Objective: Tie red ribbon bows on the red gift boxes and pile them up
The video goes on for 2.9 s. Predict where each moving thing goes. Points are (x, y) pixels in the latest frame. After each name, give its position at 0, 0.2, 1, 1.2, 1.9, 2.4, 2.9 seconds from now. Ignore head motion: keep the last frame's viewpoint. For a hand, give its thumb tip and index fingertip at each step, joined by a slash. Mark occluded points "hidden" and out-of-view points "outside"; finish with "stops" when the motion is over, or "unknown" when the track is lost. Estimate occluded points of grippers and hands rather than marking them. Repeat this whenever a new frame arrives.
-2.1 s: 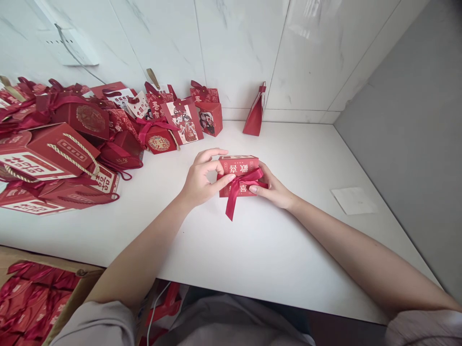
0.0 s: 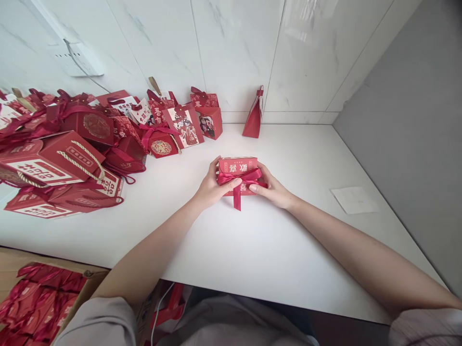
red gift box with Chinese lettering and ribbon bow: (238, 176) (237, 175) (227, 167) (229, 169) (231, 170) stops
left hand: (238, 182)/(222, 157) (236, 179)/(221, 158) (227, 167)/(214, 156) (228, 169)/(214, 156) (229, 171)/(216, 152) (231, 177)/(218, 152) (219, 163)/(224, 166)
right hand: (251, 186)/(248, 160) (257, 177)/(252, 162) (242, 204)/(233, 204) (240, 204)/(229, 193) (242, 207)/(232, 202) (246, 192)/(236, 178) (265, 171)/(260, 190)

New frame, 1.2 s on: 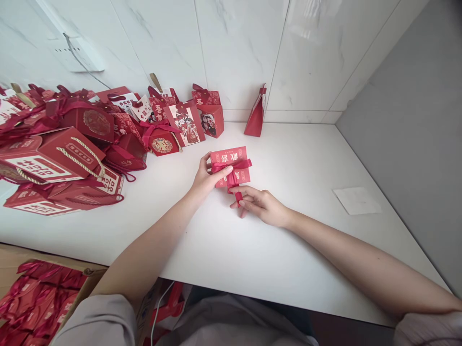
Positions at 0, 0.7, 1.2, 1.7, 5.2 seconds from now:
left hand: (230, 167)/(216, 154) (231, 169)/(217, 150) (233, 176)/(220, 150) (220, 161)/(225, 165) (128, 170)/(109, 143)
right hand: (242, 203)/(231, 192) (244, 206)/(233, 201) (248, 191)/(238, 177) (268, 170)/(262, 189) (260, 167)/(257, 177)

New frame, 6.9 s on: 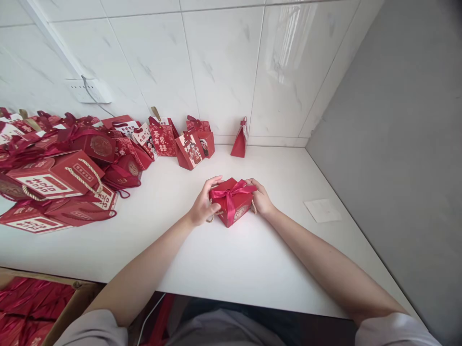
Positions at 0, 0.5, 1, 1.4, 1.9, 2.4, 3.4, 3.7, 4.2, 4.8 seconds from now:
red gift box with gold emblem and ribbon bow: (232, 202) (226, 198) (226, 199) (226, 198) (224, 195) (227, 202) (230, 201) (232, 199) (236, 198) (237, 199)
left hand: (221, 202)/(221, 176) (212, 194)/(217, 177) (214, 195)/(219, 180) (213, 192)/(216, 181) (216, 192)/(215, 192) (227, 207)/(213, 199) (223, 215)/(216, 230) (223, 211)/(221, 222) (222, 199)/(223, 215) (222, 203)/(225, 212)
right hand: (246, 181)/(246, 188) (241, 183)/(242, 190) (242, 184)/(243, 191) (241, 184)/(242, 192) (237, 198)/(250, 209) (244, 219)/(257, 224) (244, 201)/(248, 204) (245, 200)/(253, 207) (248, 191)/(259, 201) (251, 192)/(261, 199)

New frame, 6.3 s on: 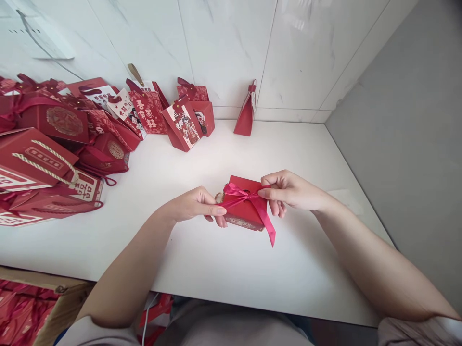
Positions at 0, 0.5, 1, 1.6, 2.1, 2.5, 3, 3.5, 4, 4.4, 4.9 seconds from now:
left hand: (228, 212)/(224, 225) (216, 169)/(212, 174) (246, 195)/(242, 197) (243, 197)/(240, 199) (227, 190)/(222, 191) (226, 190)/(216, 199) (233, 205)/(223, 209) (232, 187)/(232, 206) (228, 186)/(225, 206) (227, 184)/(224, 206) (234, 191)/(222, 207)
right hand: (256, 195)/(272, 201) (256, 187)/(267, 198) (255, 197)/(263, 206) (253, 195)/(263, 203) (263, 215)/(277, 231) (259, 216)/(263, 230) (273, 192)/(281, 208) (260, 203)/(259, 200) (257, 203)/(274, 219) (261, 205)/(280, 218) (259, 211)/(265, 207)

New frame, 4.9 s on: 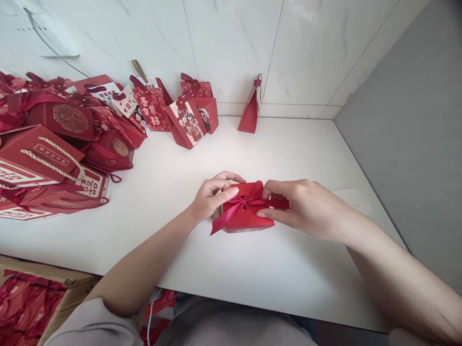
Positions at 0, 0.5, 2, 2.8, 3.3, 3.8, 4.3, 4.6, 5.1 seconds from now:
red gift box with gold emblem and ribbon bow: (245, 207) (243, 208) (242, 208) (243, 209) (242, 207) (241, 206) (237, 203) (240, 203) (241, 197)
left hand: (238, 189)/(225, 205) (238, 186)/(221, 202) (234, 185)/(229, 205) (235, 190)/(222, 206) (235, 190)/(221, 204) (236, 187)/(225, 202) (221, 181)/(212, 184) (225, 220)/(216, 225) (227, 182)/(217, 192)
right hand: (264, 210)/(270, 206) (266, 203)/(259, 214) (272, 185)/(263, 185) (255, 201)/(269, 211) (256, 198)/(268, 209) (256, 188)/(264, 204) (251, 196)/(255, 199) (250, 187)/(251, 195) (255, 185)/(257, 189)

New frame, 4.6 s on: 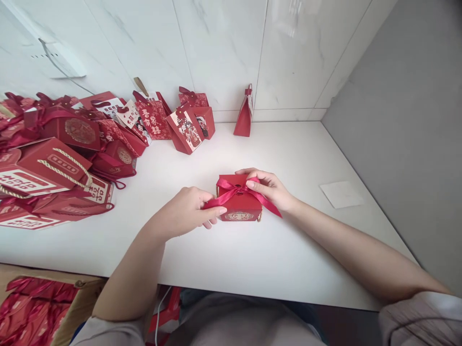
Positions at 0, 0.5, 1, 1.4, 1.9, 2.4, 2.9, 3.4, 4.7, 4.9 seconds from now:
red gift box with gold emblem and ribbon bow: (239, 197) (240, 192) (243, 191) (242, 191) (240, 195) (242, 198) (224, 172) stops
left hand: (226, 212)/(218, 219) (226, 179)/(218, 189) (234, 186)/(227, 194) (228, 185)/(219, 192) (218, 206)/(206, 220) (235, 217)/(239, 174) (223, 187)/(209, 154) (220, 185)/(207, 157) (224, 187)/(204, 154) (223, 181)/(205, 153)
right hand: (247, 182)/(249, 190) (252, 180)/(254, 185) (256, 177)/(258, 187) (256, 172)/(263, 185) (266, 172)/(255, 179) (265, 180)/(249, 172) (251, 179)/(248, 177) (238, 200)/(240, 207) (234, 207)/(233, 210) (239, 215)/(232, 205)

